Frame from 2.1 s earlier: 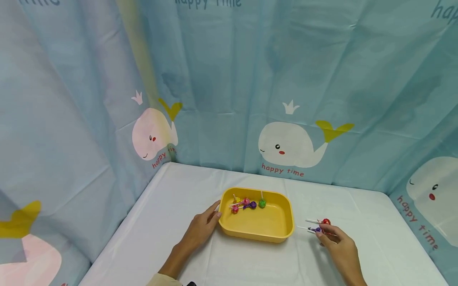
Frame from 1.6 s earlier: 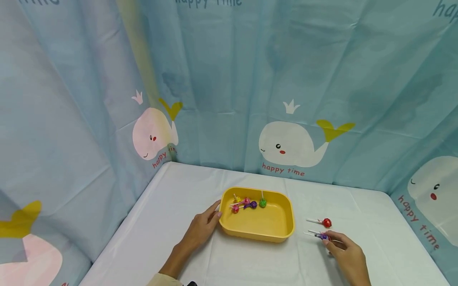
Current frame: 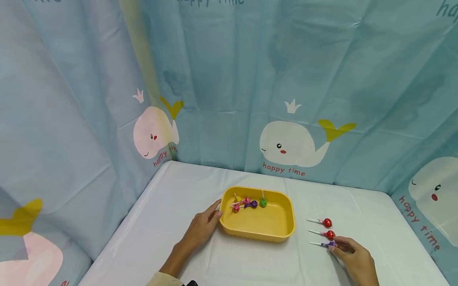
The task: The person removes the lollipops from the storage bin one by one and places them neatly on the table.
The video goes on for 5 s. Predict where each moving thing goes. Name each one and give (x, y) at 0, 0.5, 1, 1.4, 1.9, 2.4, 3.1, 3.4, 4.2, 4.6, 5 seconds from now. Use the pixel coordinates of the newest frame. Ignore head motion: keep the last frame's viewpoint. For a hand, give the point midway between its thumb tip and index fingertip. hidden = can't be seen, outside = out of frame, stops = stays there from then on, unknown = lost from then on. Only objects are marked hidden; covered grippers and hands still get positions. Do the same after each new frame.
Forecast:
right hand: (329, 245) (330, 236) (321, 227) (309, 220) (296, 212) (286, 209) (273, 204) (269, 203) (261, 199) stops

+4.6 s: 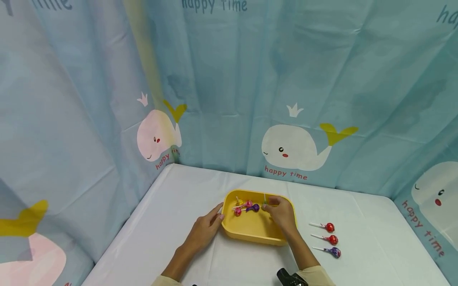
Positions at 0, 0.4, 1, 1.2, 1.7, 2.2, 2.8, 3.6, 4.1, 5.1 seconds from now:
green lollipop: (265, 204) (265, 204) (264, 207) (262, 208) (261, 207) (266, 206) (269, 208) (286, 212) (295, 217) (318, 233)
right hand: (262, 204) (261, 205) (258, 210) (258, 212) (257, 212) (260, 209) (266, 208) (284, 212) (293, 216) (316, 231)

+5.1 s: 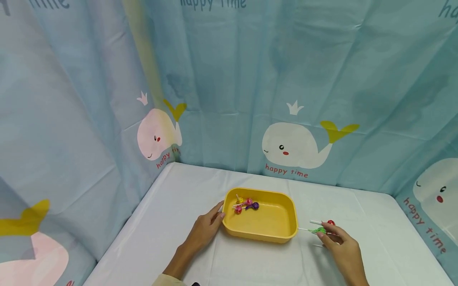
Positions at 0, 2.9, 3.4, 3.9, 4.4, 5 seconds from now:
green lollipop: (318, 230) (338, 264) stops
right hand: (317, 229) (340, 262) (332, 247) (320, 235) (310, 226) (297, 221)

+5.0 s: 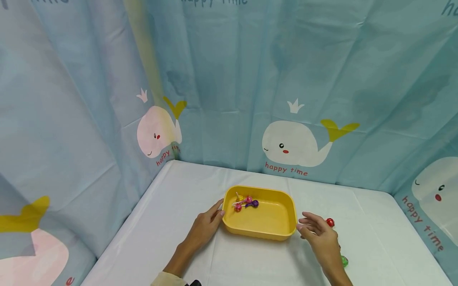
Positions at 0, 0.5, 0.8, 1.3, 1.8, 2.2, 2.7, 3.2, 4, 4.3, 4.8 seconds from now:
right hand: (297, 219) (284, 215) (276, 213) (268, 209) (263, 205) (259, 202) (255, 200) (253, 200) (250, 203) stops

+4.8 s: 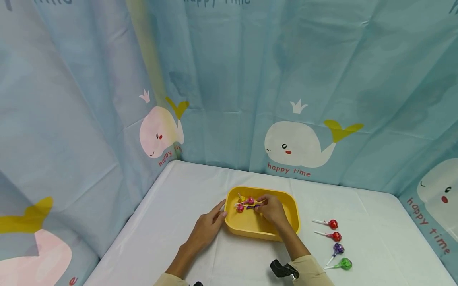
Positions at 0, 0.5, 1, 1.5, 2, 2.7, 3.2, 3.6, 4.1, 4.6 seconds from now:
dark purple lollipop: (253, 207) (259, 207) (265, 207) (273, 207) (282, 209) (299, 212) (315, 215) (327, 219) (340, 223) (351, 228)
right hand: (253, 207) (256, 209) (262, 208) (271, 208) (280, 209) (297, 212) (313, 215) (325, 219) (341, 224) (352, 228)

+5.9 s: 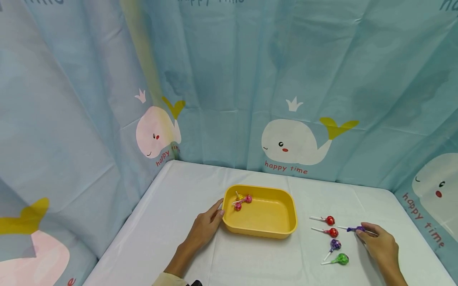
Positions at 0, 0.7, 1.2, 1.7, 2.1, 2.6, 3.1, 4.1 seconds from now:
right hand: (360, 230) (359, 224) (345, 216) (328, 211) (317, 207) (307, 204) (294, 203) (271, 199)

